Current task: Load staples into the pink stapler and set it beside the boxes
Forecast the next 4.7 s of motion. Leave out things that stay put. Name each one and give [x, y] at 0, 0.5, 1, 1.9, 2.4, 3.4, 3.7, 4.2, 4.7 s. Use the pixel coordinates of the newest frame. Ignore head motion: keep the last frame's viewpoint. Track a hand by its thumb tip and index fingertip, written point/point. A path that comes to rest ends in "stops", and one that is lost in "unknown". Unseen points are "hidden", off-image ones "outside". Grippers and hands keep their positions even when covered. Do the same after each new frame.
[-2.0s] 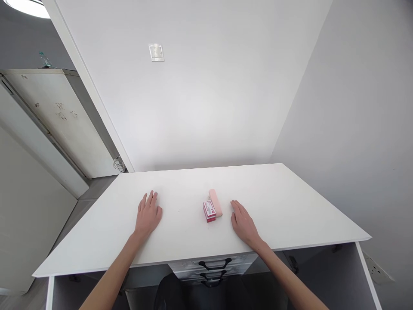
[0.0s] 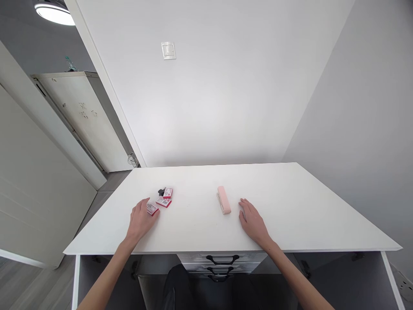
pink stapler: [224, 200] [224, 200] [224, 199] [217, 207] [223, 205] [223, 208] [223, 208] [222, 208] [222, 199]
left hand: [158, 209]/[150, 198] [176, 206]/[175, 195] [188, 209]/[191, 200] [215, 213]/[214, 212] [224, 213]/[222, 212] [223, 212]/[222, 213] [222, 211]/[220, 212] [207, 198]/[208, 201] [209, 200]/[209, 201]
right hand: [242, 212]/[238, 203] [242, 211]/[238, 203] [225, 208]/[229, 197] [217, 210]/[217, 205] [226, 200]/[223, 198] [225, 202]/[221, 200] [225, 202]/[220, 200] [223, 203]/[221, 202] [224, 201]/[223, 193]

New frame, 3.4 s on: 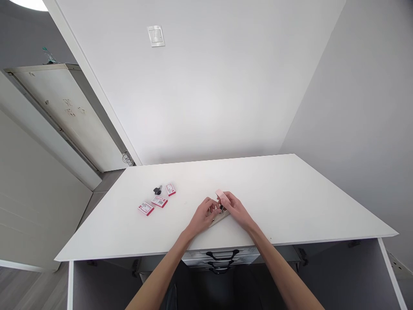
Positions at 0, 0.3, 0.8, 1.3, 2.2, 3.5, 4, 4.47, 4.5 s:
pink stapler: [221, 205] [221, 205] [219, 206] [219, 196] [219, 195] [223, 198] stops
red and white staple box: [170, 189] [170, 189] [170, 189] [170, 189] [170, 189] [192, 221] [195, 223] [203, 218] [203, 218]
left hand: [220, 209]/[220, 211] [219, 208]/[218, 210] [204, 196]/[205, 199] [206, 198]/[206, 199] [203, 198]/[203, 195] [202, 219]/[198, 203] [204, 223]/[202, 206] [192, 212]/[193, 211] [192, 211]/[193, 211]
right hand: [222, 199]/[218, 197] [222, 199]/[218, 197] [220, 200]/[219, 199] [222, 198]/[221, 190] [216, 206]/[214, 201] [207, 225]/[205, 223] [206, 225]/[204, 222] [209, 217]/[210, 215] [210, 216]/[210, 214]

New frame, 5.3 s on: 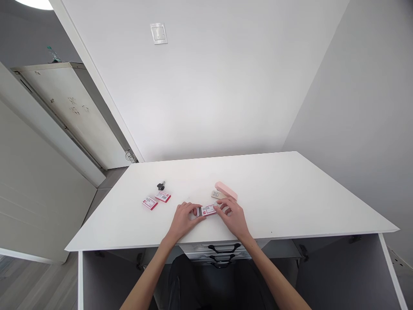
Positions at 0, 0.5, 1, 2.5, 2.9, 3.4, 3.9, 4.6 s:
red and white staple box: [208, 210] [214, 218] [212, 213] [209, 216] [210, 213] [212, 212] [209, 214] [173, 198]
left hand: [206, 217]/[203, 209] [209, 225]/[209, 213] [207, 220]/[206, 210] [206, 216]/[206, 208] [209, 220]/[208, 210] [208, 221]/[206, 208] [208, 220]/[206, 207] [179, 206]/[175, 197]
right hand: [216, 207]/[216, 205] [207, 220]/[206, 216] [220, 207]/[217, 206] [213, 214]/[207, 213] [217, 211]/[210, 208] [226, 212]/[218, 205] [223, 212]/[216, 209] [224, 211]/[219, 207]

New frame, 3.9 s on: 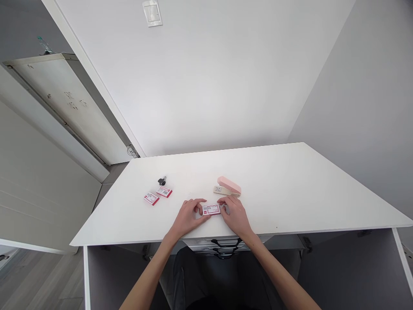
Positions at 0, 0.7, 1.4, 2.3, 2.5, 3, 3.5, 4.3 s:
pink stapler: [228, 187] [228, 187] [224, 185] [218, 190] [212, 188] [188, 178] [174, 175] [174, 177]
red and white staple box: [211, 209] [173, 194] stops
left hand: [209, 216]/[207, 203] [180, 201]/[176, 192] [187, 206]/[189, 200] [210, 208]/[214, 187] [206, 201]/[209, 183] [203, 195]/[201, 179] [196, 190]/[186, 176] [195, 209]/[185, 216]
right hand: [225, 207]/[218, 204] [226, 206]/[221, 202] [223, 189]/[226, 184] [216, 196]/[217, 192] [217, 195]/[218, 187] [220, 192]/[221, 185] [221, 191]/[221, 186] [226, 201]/[223, 202]

